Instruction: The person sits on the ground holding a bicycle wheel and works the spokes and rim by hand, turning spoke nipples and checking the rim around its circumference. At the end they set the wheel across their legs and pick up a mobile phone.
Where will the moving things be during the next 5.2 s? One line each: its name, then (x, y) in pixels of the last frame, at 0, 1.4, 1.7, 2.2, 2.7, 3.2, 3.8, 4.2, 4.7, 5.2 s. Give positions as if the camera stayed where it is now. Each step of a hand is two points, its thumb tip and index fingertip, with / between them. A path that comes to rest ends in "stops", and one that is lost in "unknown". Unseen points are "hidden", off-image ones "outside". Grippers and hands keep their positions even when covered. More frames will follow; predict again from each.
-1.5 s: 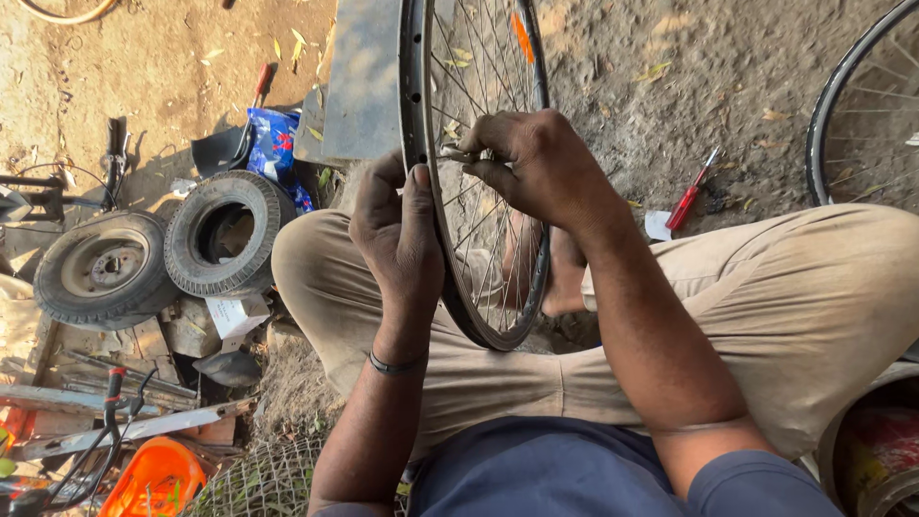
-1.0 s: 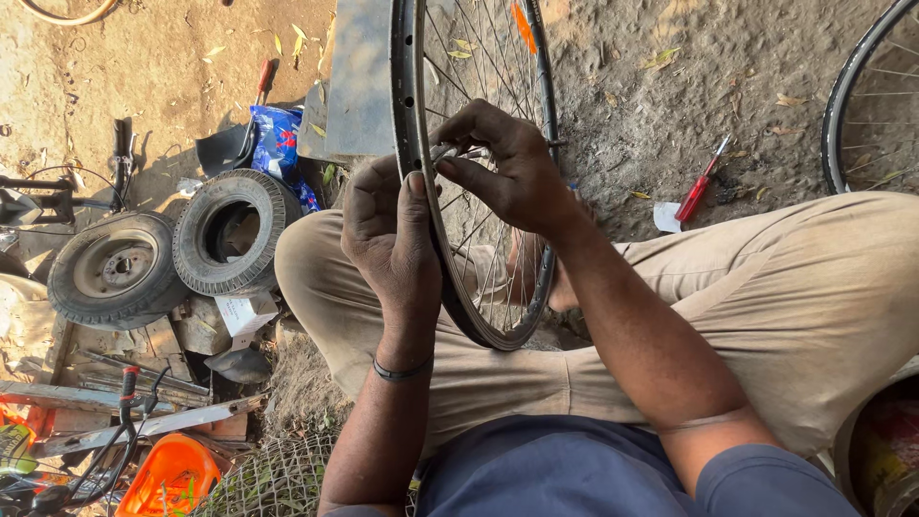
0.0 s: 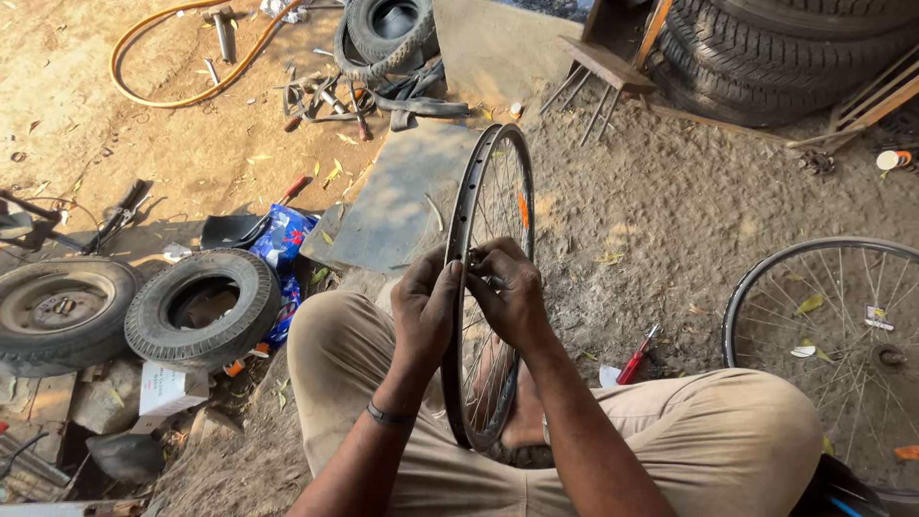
black bicycle wheel without tire: (491, 280) (492, 282) (493, 281) (500, 279) (512, 284) (496, 275) (497, 282) (497, 282) (505, 275) (498, 271)
small round metal spoke wrench: (485, 273) (468, 267) (474, 271) (491, 268) (523, 247) (503, 257) (478, 268) (488, 279) (514, 247) (486, 261)
left hand: (452, 266)/(452, 245) (451, 257)/(446, 252) (451, 296)/(435, 257) (466, 303)/(467, 293) (494, 277)/(500, 281) (452, 278)/(448, 260) (454, 281)/(450, 264) (455, 284)/(451, 266) (470, 270)/(471, 291) (463, 252)/(464, 243)
right hand: (461, 275)/(471, 269) (469, 265)/(464, 261) (476, 270)/(478, 267) (488, 270)/(486, 256) (521, 242)/(522, 231) (484, 276)/(473, 261) (459, 280)/(480, 250) (465, 272)/(483, 272) (510, 255)/(516, 249) (476, 262)/(478, 253)

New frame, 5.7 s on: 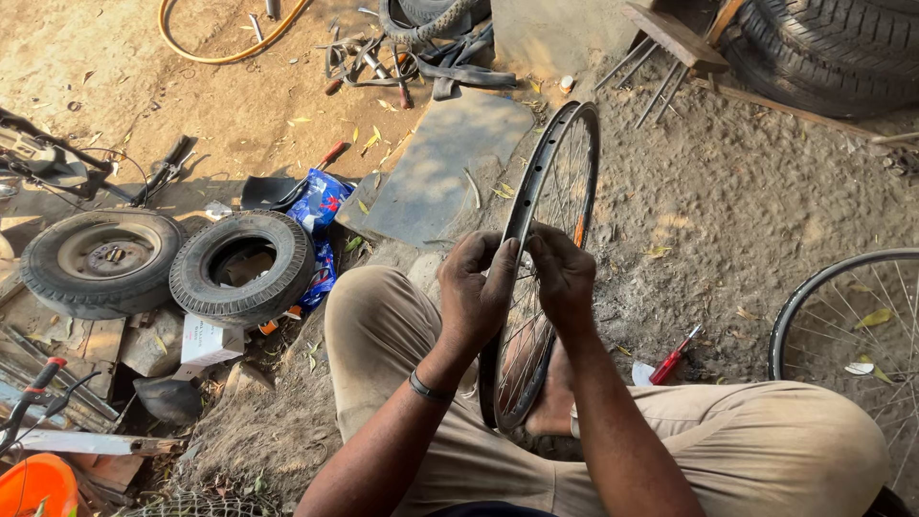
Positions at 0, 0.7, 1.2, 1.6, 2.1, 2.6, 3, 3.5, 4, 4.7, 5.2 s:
small round metal spoke wrench: (531, 253) (533, 260) (526, 258) (530, 260) (534, 261) (538, 263) (535, 254) (528, 266) (534, 265) (511, 246) (508, 247)
left hand: (510, 243)/(508, 243) (508, 244)/(508, 231) (505, 243)/(502, 230) (517, 266)/(499, 239) (506, 267)/(482, 219) (509, 272)/(478, 229) (507, 261)/(504, 225) (501, 261)/(512, 242) (499, 261)/(500, 244) (486, 259)/(490, 247) (484, 261)/(479, 239)
right hand: (530, 234)/(526, 218) (503, 240)/(523, 227) (508, 255)/(525, 237) (520, 251)/(517, 230) (524, 267)/(526, 227) (521, 262)/(529, 253) (513, 265)/(522, 246) (500, 259)/(520, 251) (502, 268)/(519, 253) (502, 254)/(498, 232) (509, 247)/(495, 235)

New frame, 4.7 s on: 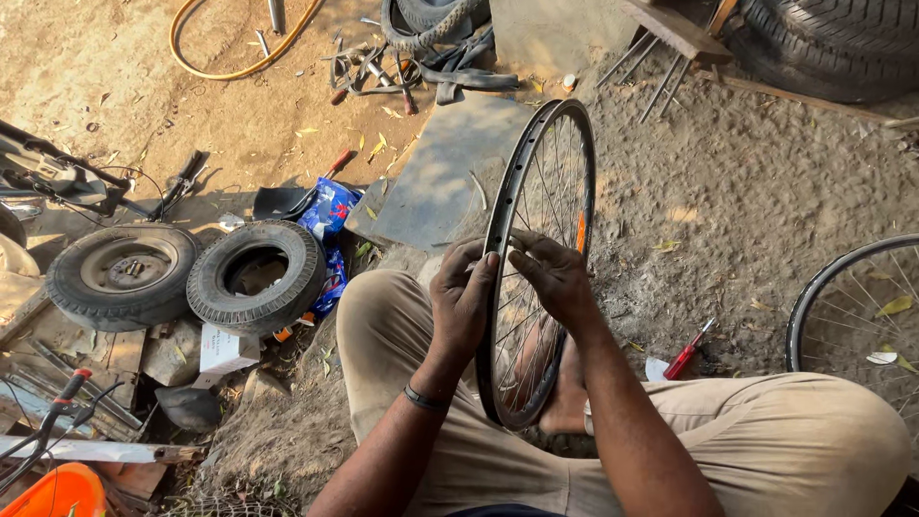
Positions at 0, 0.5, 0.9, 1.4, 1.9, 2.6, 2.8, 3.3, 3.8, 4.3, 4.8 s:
small round metal spoke wrench: (517, 244) (514, 246) (528, 254) (529, 255) (524, 250) (534, 255) (532, 250) (517, 243) (533, 250) (526, 248) (561, 235)
left hand: (492, 258)/(496, 246) (491, 260)/(485, 239) (504, 269)/(497, 249) (508, 269)/(497, 249) (499, 265)/(487, 231) (497, 260)/(495, 238) (494, 262)/(489, 231) (491, 262)/(473, 235) (506, 269)/(472, 231) (505, 265)/(500, 236) (507, 231)/(513, 254)
right hand: (508, 253)/(504, 231) (515, 245)/(501, 234) (499, 268)/(516, 235) (504, 262)/(527, 233) (520, 258)/(519, 247) (511, 258)/(534, 235) (514, 259)/(530, 227) (517, 251)/(509, 229) (530, 245)/(529, 242) (511, 263)/(520, 256) (555, 240)/(559, 220)

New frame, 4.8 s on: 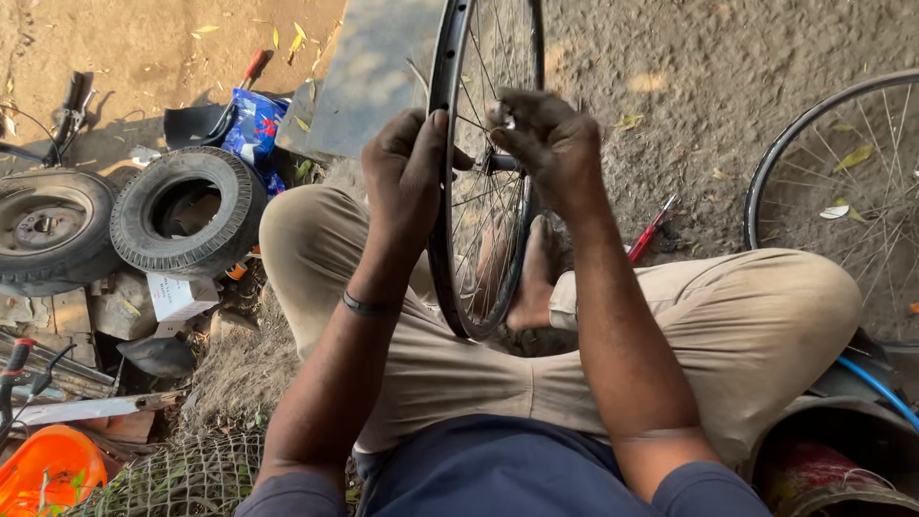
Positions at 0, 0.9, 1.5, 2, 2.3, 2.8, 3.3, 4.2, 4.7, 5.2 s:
black bicycle wheel without tire: (488, 158) (484, 137) (484, 153) (498, 161) (508, 160) (515, 154) (506, 147) (503, 144) (484, 125) (485, 139)
small round metal spoke wrench: (504, 119) (461, 137) (464, 129) (500, 115) (597, 77) (530, 153) (509, 142) (478, 131) (461, 125) (463, 120)
left hand: (437, 120)/(450, 149) (434, 141)/(419, 122) (436, 146)/(429, 124) (472, 171)/(479, 171) (496, 160)/(497, 153) (501, 129)/(502, 117) (487, 128)/(489, 113) (478, 135)/(460, 107) (436, 128)/(437, 112) (421, 126)/(427, 117)
right hand: (497, 125)/(501, 101) (469, 150)/(476, 140) (452, 152)/(470, 142) (494, 137)/(507, 126) (584, 98)/(599, 92) (529, 138)/(522, 129) (500, 141)/(495, 126) (485, 127)/(501, 119) (465, 126)/(463, 114) (448, 140)/(470, 126)

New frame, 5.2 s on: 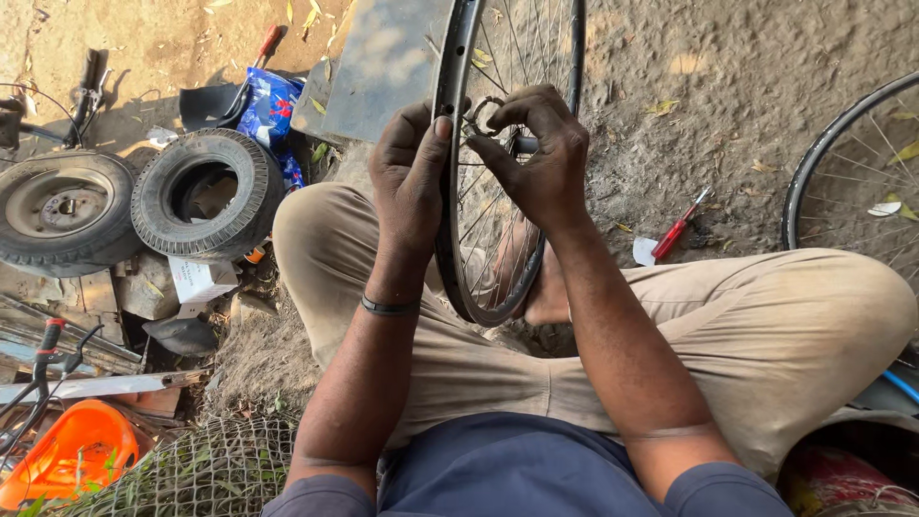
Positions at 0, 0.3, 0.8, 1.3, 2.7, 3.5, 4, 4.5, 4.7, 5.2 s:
black bicycle wheel without tire: (510, 136) (509, 135) (520, 132) (516, 127) (527, 147) (518, 156) (528, 158) (527, 158) (515, 150) (504, 156)
small round metal spoke wrench: (487, 116) (481, 118) (480, 126) (473, 133) (505, 148) (511, 144) (538, 130) hidden hidden hidden
left hand: (442, 123)/(448, 112) (435, 125)/(441, 116) (447, 134)/(444, 116) (443, 132)/(416, 84) (475, 161)/(469, 142) (480, 160)/(455, 109) (494, 190)/(494, 175) (507, 109)/(509, 118) (482, 114)/(461, 98) (468, 119)/(479, 101)
right hand: (470, 138)/(494, 123) (465, 140)/(497, 112) (491, 132)/(474, 110) (464, 151)/(474, 142) (510, 163)/(512, 147) (514, 146)/(507, 129) (533, 128)/(531, 121) (525, 117)/(523, 90) (508, 123)/(501, 99) (493, 125)/(486, 105)

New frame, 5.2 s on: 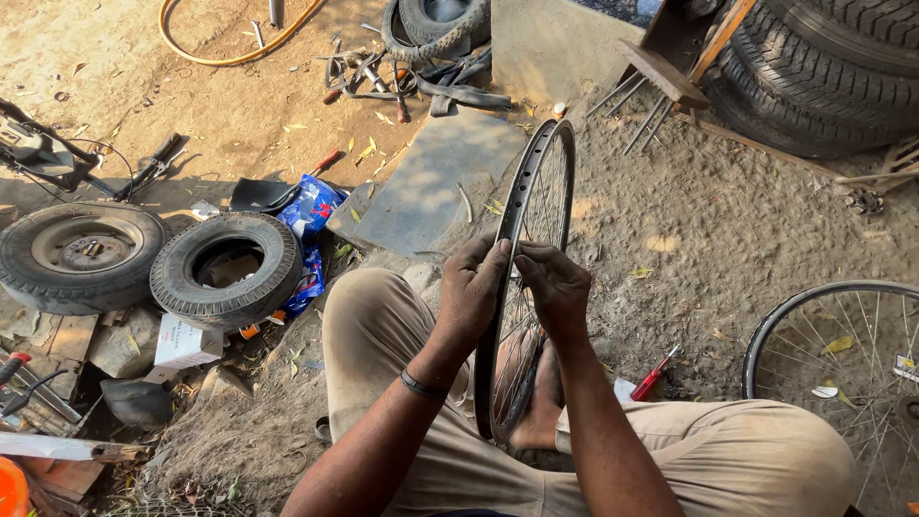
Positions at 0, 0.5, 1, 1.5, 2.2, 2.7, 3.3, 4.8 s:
small round metal spoke wrench: hidden hidden (535, 273) (493, 253) (478, 249) (484, 253) (477, 256) (501, 248)
left hand: (505, 244)/(512, 234) (509, 246)/(508, 237) (515, 264)/(512, 254) (465, 250)/(469, 243) (458, 253)/(457, 244) (460, 260)/(445, 237) (453, 261)/(451, 235) (474, 260)/(473, 223)
right hand: (521, 252)/(518, 238) (524, 254)/(518, 235) (513, 253)/(535, 244) (486, 267)/(502, 248) (488, 247)/(476, 242) (494, 256)/(492, 253) (477, 264)/(481, 258) (491, 264)/(504, 260)

